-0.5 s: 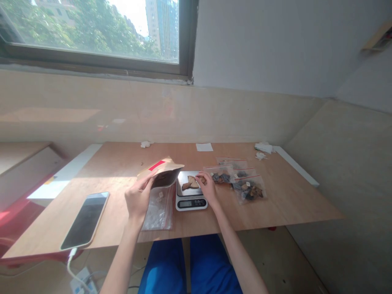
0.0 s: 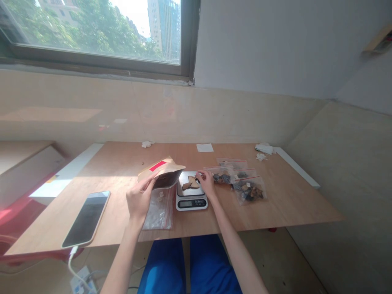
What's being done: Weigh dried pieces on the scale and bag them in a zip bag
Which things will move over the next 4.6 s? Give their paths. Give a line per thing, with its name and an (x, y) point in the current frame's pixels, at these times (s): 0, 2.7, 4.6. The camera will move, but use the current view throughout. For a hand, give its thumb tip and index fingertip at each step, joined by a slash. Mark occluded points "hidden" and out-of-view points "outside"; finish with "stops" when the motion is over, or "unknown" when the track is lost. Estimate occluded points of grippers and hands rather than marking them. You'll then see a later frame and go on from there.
left hand: (155, 179)/(157, 174) (163, 176)/(165, 170) (165, 185)/(166, 178)
right hand: (199, 172)/(197, 173) (164, 179)/(159, 179) (171, 193)/(164, 199)

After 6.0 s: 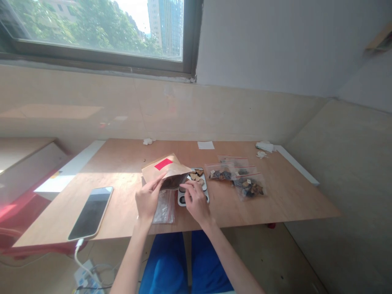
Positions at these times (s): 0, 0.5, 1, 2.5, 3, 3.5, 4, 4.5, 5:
left hand: (163, 181)/(164, 174) (161, 191)/(163, 183) (161, 189)/(163, 182) (155, 186)/(156, 179) (159, 193)/(163, 185) (159, 191)/(161, 184) (151, 184)/(152, 178) stops

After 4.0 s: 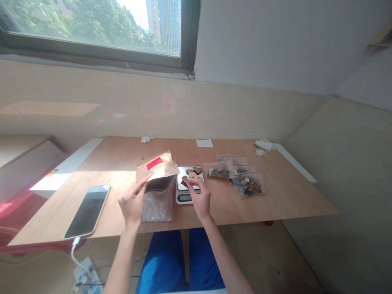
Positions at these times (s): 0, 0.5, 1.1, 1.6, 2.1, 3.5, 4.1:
brown paper pouch with red label: (157, 169) (157, 168) (158, 169) (156, 171) (156, 172) (151, 148) (151, 148)
clear zip bag: (157, 206) (157, 206) (157, 206) (157, 206) (157, 206) (157, 206) (157, 197)
left hand: (148, 183)/(149, 176) (147, 182)/(149, 176) (149, 183)/(151, 177) (146, 192)/(150, 185) (147, 191)/(150, 184) (147, 173)/(146, 170) (167, 203)/(165, 208)
right hand: (188, 184)/(186, 181) (185, 174)/(183, 175) (181, 183)/(171, 188) unknown

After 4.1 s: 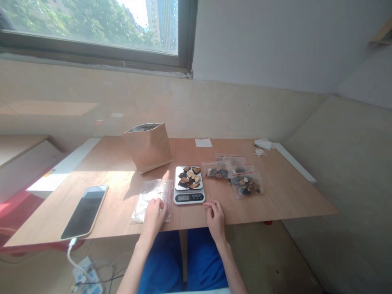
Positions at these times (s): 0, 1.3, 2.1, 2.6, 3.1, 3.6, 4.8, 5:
clear zip bag: (153, 198) (151, 188) (157, 181) (164, 181) (161, 181) (164, 182) (161, 184) (159, 184)
left hand: (164, 203)/(162, 209) (163, 200)/(161, 209) (160, 181)/(160, 188) (164, 180)/(163, 188) (163, 182)/(163, 189) (168, 184)/(168, 189) (161, 185)/(162, 193) (158, 186)/(159, 193)
right hand: (210, 207)/(203, 206) (163, 196)/(163, 200) (201, 179)/(199, 174) (193, 185)/(191, 180) (199, 183)/(194, 184) (189, 176)/(186, 174) (183, 183)/(178, 181) (185, 182)/(179, 181)

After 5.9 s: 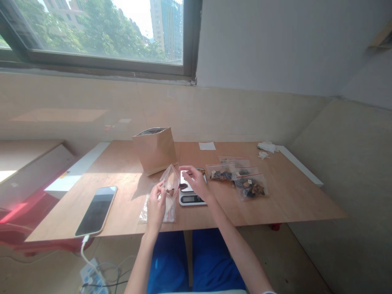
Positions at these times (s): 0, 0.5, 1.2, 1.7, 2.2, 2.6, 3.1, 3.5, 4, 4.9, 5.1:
clear zip bag: (170, 182) (168, 182) (169, 184) (169, 184) (171, 185) (166, 187) (170, 187) (173, 188) (174, 191) (176, 187) (175, 187)
right hand: (184, 173)/(179, 169) (181, 189)/(177, 186) (184, 173)/(178, 170) (187, 180)/(184, 177) (186, 173)/(182, 172) (191, 178)/(189, 171) (197, 184)/(192, 182) (183, 177)/(181, 172) (196, 175)/(193, 169) (187, 170)/(181, 170) (191, 174)/(185, 168)

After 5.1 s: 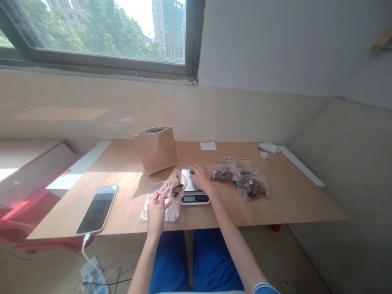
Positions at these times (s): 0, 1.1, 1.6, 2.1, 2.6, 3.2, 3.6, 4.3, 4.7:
clear zip bag: (176, 186) (179, 187) (177, 180) (186, 193) (192, 194) (192, 199) (190, 200) (193, 198) (193, 198)
bunch of dried brown pieces: (177, 189) (180, 188) (184, 192) (188, 196) (195, 198) (195, 204) (193, 204) (195, 201) (193, 200)
left hand: (166, 190)/(165, 199) (170, 192)/(170, 200) (174, 193)/(182, 193) (166, 184)/(167, 181) (173, 187)/(176, 189) (168, 185)/(172, 189) (165, 186)/(171, 189) (175, 189)/(175, 190) (170, 188)/(171, 189)
right hand: (192, 173)/(186, 168) (189, 175)/(184, 176) (184, 197)/(181, 182) (206, 182)/(193, 185) (216, 180)/(208, 180) (221, 184)/(215, 188) (218, 184)/(212, 188) (217, 185)/(213, 185) (215, 184)/(208, 187)

